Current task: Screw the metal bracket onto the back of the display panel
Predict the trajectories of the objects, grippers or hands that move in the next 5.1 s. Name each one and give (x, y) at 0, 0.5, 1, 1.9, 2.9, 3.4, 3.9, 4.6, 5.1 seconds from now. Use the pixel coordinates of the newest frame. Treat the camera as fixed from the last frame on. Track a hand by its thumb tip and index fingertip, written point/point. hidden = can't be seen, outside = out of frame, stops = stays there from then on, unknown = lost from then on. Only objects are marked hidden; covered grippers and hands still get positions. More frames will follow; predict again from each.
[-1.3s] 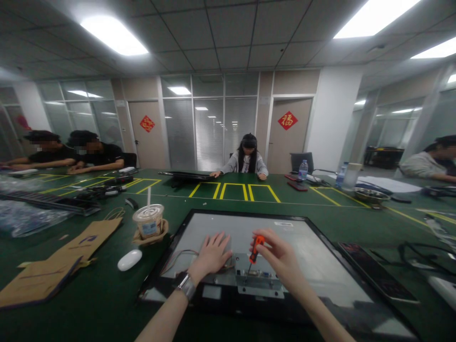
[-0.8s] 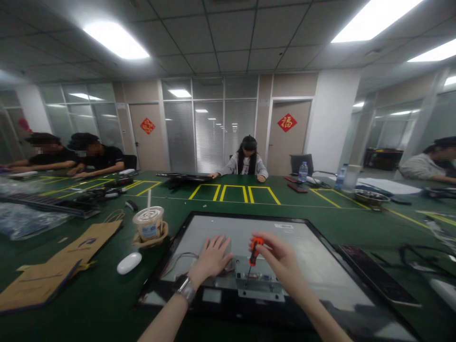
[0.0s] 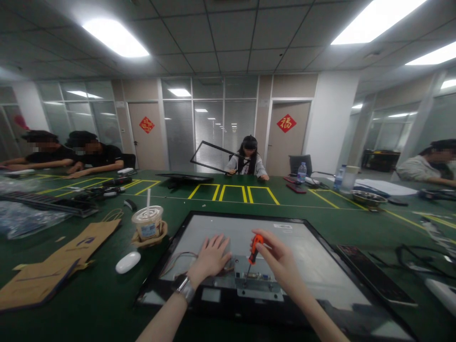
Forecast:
left hand: (229, 254)/(229, 240) (228, 254)/(227, 240) (228, 254)/(228, 240) (227, 251)/(227, 242) (227, 252)/(229, 240) (227, 252)/(228, 241) (227, 252)/(228, 240) (228, 254)/(229, 242) (215, 245)/(218, 244)
right hand: (258, 244)/(251, 234) (255, 244)/(247, 233) (248, 241)/(238, 232) (255, 247)/(246, 234) (258, 244)/(251, 238) (259, 243)/(253, 246) (257, 246)/(248, 241) (262, 242)/(252, 240) (258, 245)/(253, 242)

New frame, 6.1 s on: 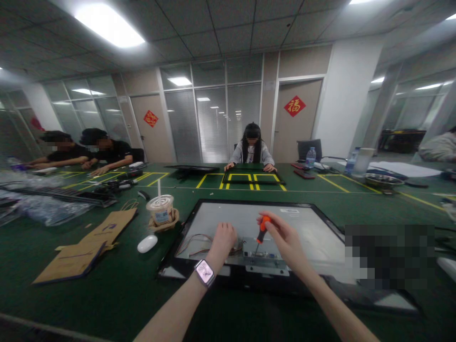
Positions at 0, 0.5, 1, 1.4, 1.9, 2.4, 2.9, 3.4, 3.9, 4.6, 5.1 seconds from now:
right hand: (265, 224)/(259, 216) (262, 231)/(252, 225) (268, 225)/(257, 219) (262, 229)/(260, 224) (266, 226)/(259, 220) (266, 227)/(256, 217) (266, 229)/(257, 220) (269, 225)/(257, 224) (269, 222)/(261, 215) (261, 230)/(257, 223) (265, 228)/(260, 221)

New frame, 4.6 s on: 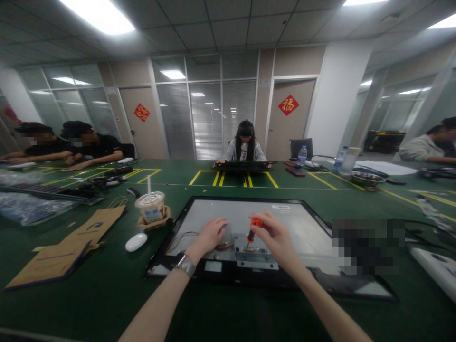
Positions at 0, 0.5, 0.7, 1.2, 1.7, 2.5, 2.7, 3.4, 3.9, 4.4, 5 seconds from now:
right hand: (252, 226)/(248, 219) (256, 224)/(252, 217) (259, 221)/(248, 214) (261, 220)/(250, 215) (258, 223)/(248, 215) (259, 222)/(252, 223) (260, 220)/(250, 215) (259, 221)/(251, 217) (253, 227)/(247, 218) (255, 226)/(252, 222) (258, 223)/(249, 222)

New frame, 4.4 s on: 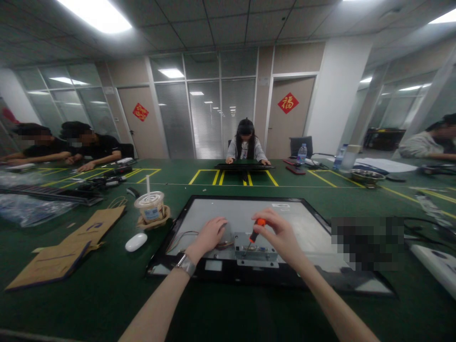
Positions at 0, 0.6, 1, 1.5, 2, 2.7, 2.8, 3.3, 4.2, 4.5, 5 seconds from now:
orange and black screwdriver: (254, 236) (252, 236) (253, 235) (255, 233) (252, 232) (253, 232) (254, 232) (252, 235) (272, 230) stops
right hand: (255, 225)/(252, 221) (258, 222)/(250, 221) (258, 222)/(249, 217) (263, 215)/(255, 217) (261, 218)/(250, 216) (261, 219)/(250, 211) (263, 219)/(251, 211) (259, 224)/(250, 210) (269, 215)/(266, 206) (267, 218)/(265, 208) (278, 207)/(270, 205)

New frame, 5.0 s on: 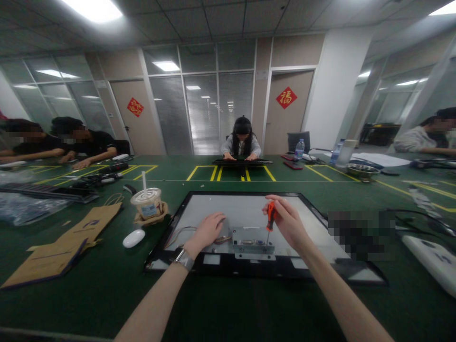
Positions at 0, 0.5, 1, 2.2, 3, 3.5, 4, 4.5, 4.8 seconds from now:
right hand: (275, 201)/(267, 200) (272, 203)/(264, 203) (275, 202)/(268, 205) (269, 207)/(266, 208) (270, 206)/(267, 212) (267, 208)/(261, 205) (271, 205)/(262, 205) (271, 205)/(263, 205) (266, 208)/(263, 208)

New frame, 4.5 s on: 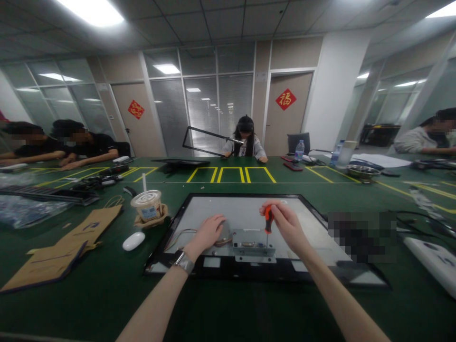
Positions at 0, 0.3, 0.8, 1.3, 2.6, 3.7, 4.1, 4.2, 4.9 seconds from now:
right hand: (272, 207)/(263, 207) (267, 210)/(263, 210) (264, 214)/(263, 206) (268, 212)/(261, 209) stops

